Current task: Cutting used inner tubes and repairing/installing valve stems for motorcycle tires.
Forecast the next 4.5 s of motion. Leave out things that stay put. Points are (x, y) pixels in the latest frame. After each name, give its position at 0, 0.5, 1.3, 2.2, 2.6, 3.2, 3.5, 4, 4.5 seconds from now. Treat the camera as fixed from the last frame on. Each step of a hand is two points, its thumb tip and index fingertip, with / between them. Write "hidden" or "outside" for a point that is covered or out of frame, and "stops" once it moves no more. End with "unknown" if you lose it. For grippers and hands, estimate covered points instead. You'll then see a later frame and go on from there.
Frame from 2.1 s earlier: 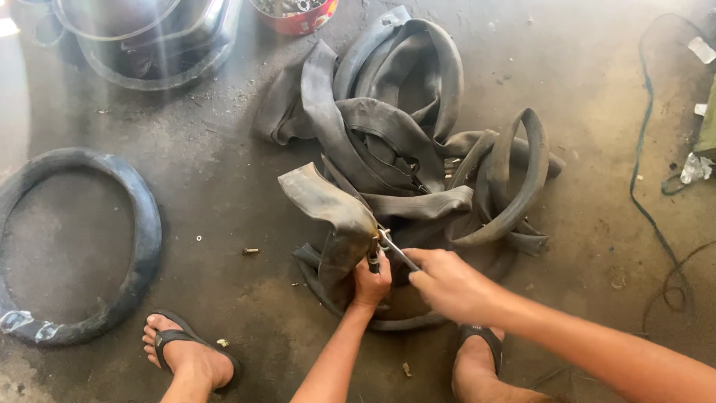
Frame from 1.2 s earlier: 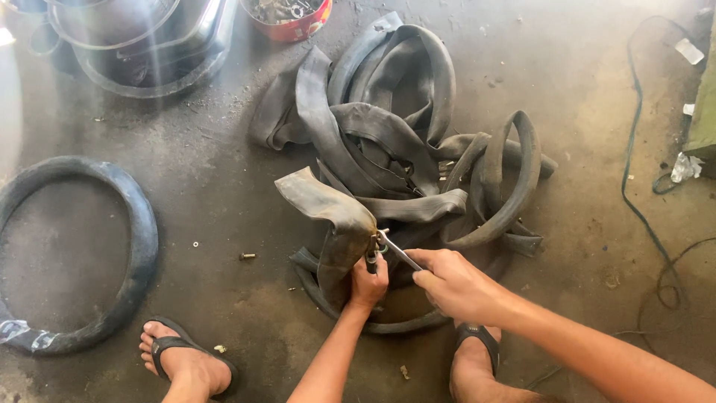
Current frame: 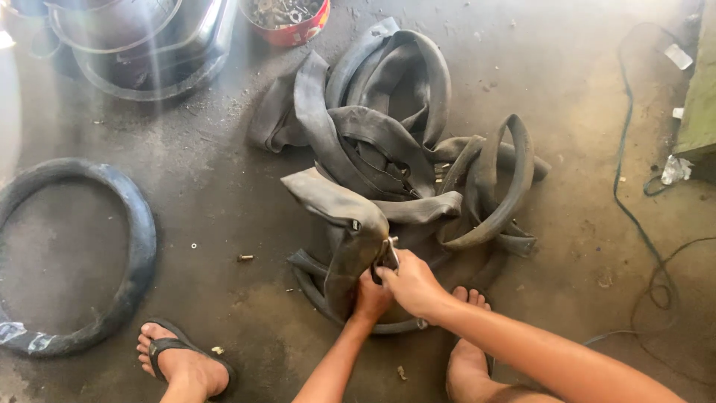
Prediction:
wide flattened inner tube: (356, 232) (351, 237) (367, 229) (397, 233) (389, 230) (424, 232) (396, 218) (355, 222) (355, 222)
silver combination wrench: (393, 257) (385, 262) (399, 254) (436, 247) (430, 247) (499, 239) (479, 267) (477, 280) (467, 296)
pliers: (377, 269) (374, 265) (386, 257) (410, 278) (400, 268) (427, 282) (395, 266) (389, 244) (416, 245)
brass valve stem: (392, 241) (382, 245) (400, 238) (419, 242) (414, 240) (448, 254) (461, 270) (456, 260) (438, 264)
left hand: (390, 269)/(387, 258) (390, 272)/(383, 260) (401, 270)/(404, 270) (409, 302)/(410, 304) (411, 288)/(410, 291) (416, 310)/(422, 316) (387, 293)/(394, 297) (390, 269)/(392, 237) (427, 271)/(425, 245)
right hand: (379, 272)/(381, 264) (371, 272)/(372, 261) (382, 260)/(390, 246) (428, 254)/(423, 242) (420, 237)/(419, 249) (453, 260)/(467, 251) (460, 255)/(471, 269) (461, 243)/(454, 268) (452, 254)/(440, 272)

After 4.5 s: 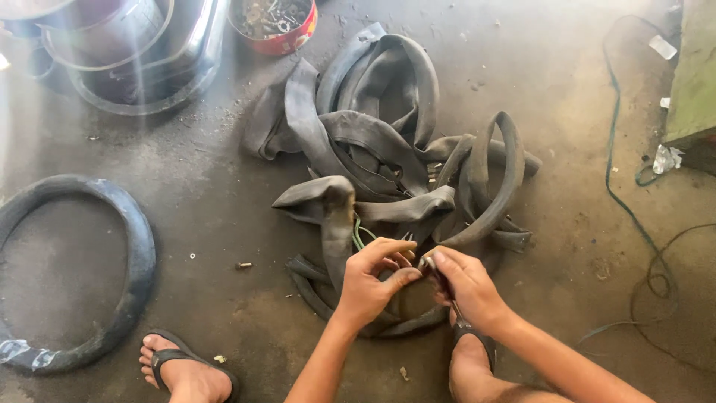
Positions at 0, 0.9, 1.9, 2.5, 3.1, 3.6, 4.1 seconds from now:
silver combination wrench: (445, 293) hidden (415, 272) stops
pliers: (407, 243) (407, 243) (414, 262) (410, 268) (409, 267) (411, 267) (403, 281)
brass valve stem: (427, 263) (397, 255) (378, 246) (387, 246) stops
left hand: (416, 271)/(413, 245) (398, 266)/(389, 252) (379, 255)/(377, 236) (392, 254)/(387, 244) (393, 252)/(388, 240) (396, 252)/(393, 240) (406, 290)/(433, 269)
right hand: (441, 252)/(430, 271) (418, 254)/(433, 243) (422, 286)/(421, 273) (410, 291)/(401, 267) (410, 293)/(405, 272) (414, 293)/(404, 281) (423, 279)/(394, 288)

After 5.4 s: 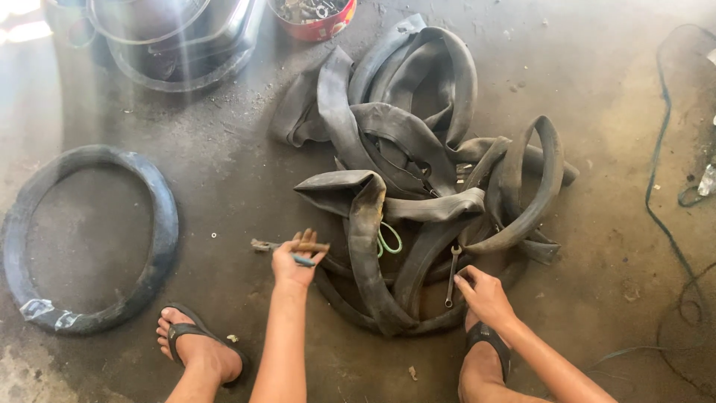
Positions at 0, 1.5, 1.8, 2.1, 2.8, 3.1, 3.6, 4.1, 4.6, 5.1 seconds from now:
wide flattened inner tube: (365, 224) (372, 231) (322, 239) (393, 244) (114, 213) outside (68, 226) stops
pliers: (289, 250) (452, 284) (470, 276) (489, 267) (543, 242) (464, 290) (423, 305) (477, 294) (530, 282) (542, 296)
brass valve stem: (260, 246) (251, 266) stops
green-handled scissors: (386, 235) (386, 235) (386, 235) (373, 242) (524, 228) (461, 266) (416, 278) (467, 282) (542, 276) (545, 270)
narrow ring-shaped inner tube: (414, 311) (414, 311) (414, 311) (414, 311) (414, 311) (414, 311) (414, 311) (429, 292) (541, 287) (581, 354)
left hand: (296, 242)/(300, 229) (366, 241)/(363, 250) (302, 248)/(313, 233) (376, 291)/(397, 268) (198, 279)/(205, 278) (178, 289)/(177, 288) (338, 250)/(337, 239) (385, 280)/(391, 263) (293, 201)/(323, 169) (282, 289)/(314, 235)
right hand: (456, 276)/(458, 275) (447, 273)/(429, 273) (402, 254)/(408, 239) (369, 231)/(378, 183) (505, 253)/(496, 226) (448, 283)/(453, 272) (399, 296)/(413, 284) (440, 302)/(443, 285) (516, 280)/(536, 283) (479, 260)/(497, 246)

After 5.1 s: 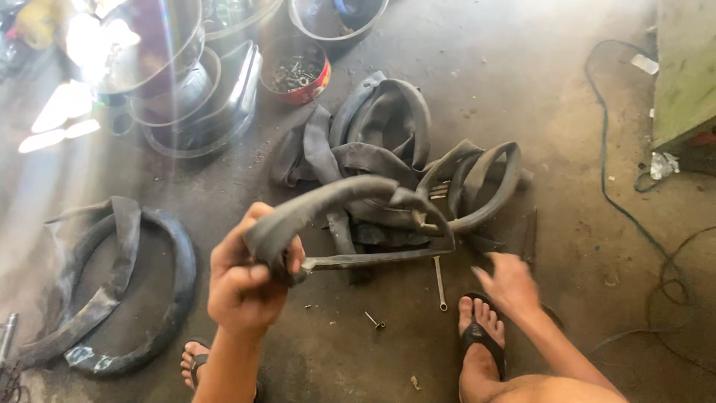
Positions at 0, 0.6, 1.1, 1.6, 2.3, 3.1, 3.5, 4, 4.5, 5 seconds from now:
silver combination wrench: (440, 283) (440, 283) (440, 283) (440, 283) (440, 283) (411, 344) (375, 270) (376, 283) (397, 269) (396, 282)
narrow ring-shaped inner tube: (352, 224) (338, 163) (393, 156) (394, 196) (384, 188) (367, 190) (368, 185) (365, 184) (378, 192) (394, 217)
left hand: (259, 272)/(283, 234) (276, 344)/(318, 325) (329, 242)/(376, 236) (357, 264)/(365, 269) (354, 262)/(366, 264) (347, 255)/(368, 270) (364, 259)/(387, 279) (372, 267)/(395, 281) (391, 270)/(402, 297) (428, 311)/(423, 333)
right hand: (477, 269)/(493, 254) (501, 118)/(488, 138) (369, 256)/(368, 248) (454, 300)/(462, 301) (448, 298)/(457, 287) (448, 364)/(441, 358) (402, 292)/(404, 302) (400, 296)/(404, 312) (421, 293)/(424, 289) (451, 302)/(444, 294)

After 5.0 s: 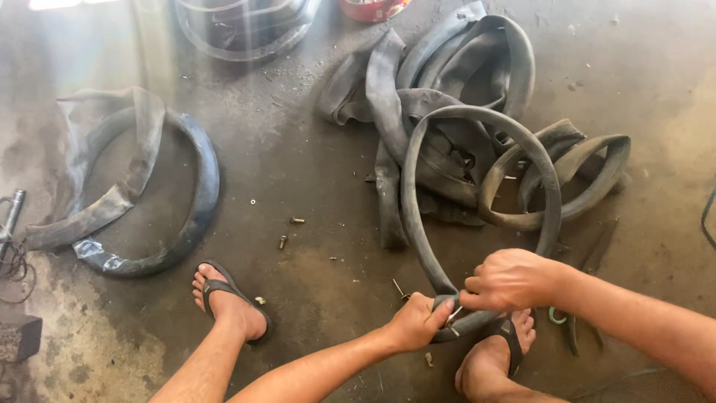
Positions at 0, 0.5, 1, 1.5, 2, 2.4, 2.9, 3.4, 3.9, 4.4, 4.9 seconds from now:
silver combination wrench: (464, 298) (441, 275) (422, 256) (399, 253) (423, 258) (422, 265) (447, 254) (420, 249) (443, 244) (450, 256) (441, 246)
narrow ring-shaped inner tube: (481, 218) (473, 210) (477, 184) (482, 180) (486, 186) (485, 186) (496, 194) (487, 193) (496, 195) (501, 199) (499, 193)
left hand: (454, 303)/(440, 321) (438, 314)/(444, 312) (422, 246)/(409, 263) (391, 216)/(395, 233) (396, 218)/(410, 247) (398, 223)/(417, 244) (428, 242)/(426, 273) (383, 217)/(399, 245) (424, 234)/(413, 258) (420, 229)/(423, 262) (417, 225)/(416, 253)
right hand: (485, 304)/(480, 294) (449, 308)/(458, 310) (435, 278)/(438, 284) (409, 261)/(411, 264) (433, 273)/(435, 276) (426, 269)/(426, 285) (455, 259)/(461, 246) (444, 291)/(435, 261) (455, 261)/(451, 251) (454, 270)/(454, 260) (433, 278)/(436, 254)

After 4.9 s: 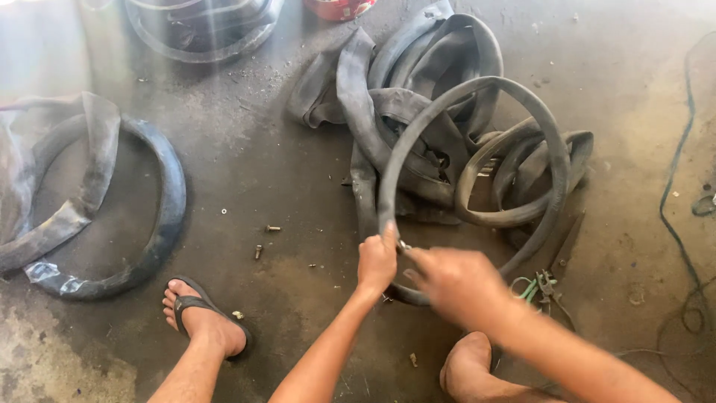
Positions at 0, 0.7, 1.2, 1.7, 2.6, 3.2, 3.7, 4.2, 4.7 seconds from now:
silver combination wrench: (412, 253) (419, 256) (426, 248) (393, 257) (398, 257) (403, 247) (419, 251) (418, 258) (445, 245)
narrow ring-shaped inner tube: (473, 190) (476, 191) (474, 189) (468, 191) (474, 192) (476, 194) (480, 200) (480, 202) (494, 207)
left hand: (396, 225)/(395, 253) (391, 226)/(388, 253) (398, 237)/(395, 255) (371, 222)/(381, 242) (373, 218)/(385, 249) (389, 218)/(390, 243) (386, 218)/(400, 246) (394, 223)/(391, 246) (422, 238)/(409, 262)
right hand: (412, 278)/(414, 254) (425, 266)/(434, 256) (438, 241)/(435, 235) (405, 305)/(402, 264) (425, 309)/(416, 269) (423, 290)/(404, 259) (424, 263)/(437, 262) (430, 275)/(447, 269) (474, 236)/(478, 234)

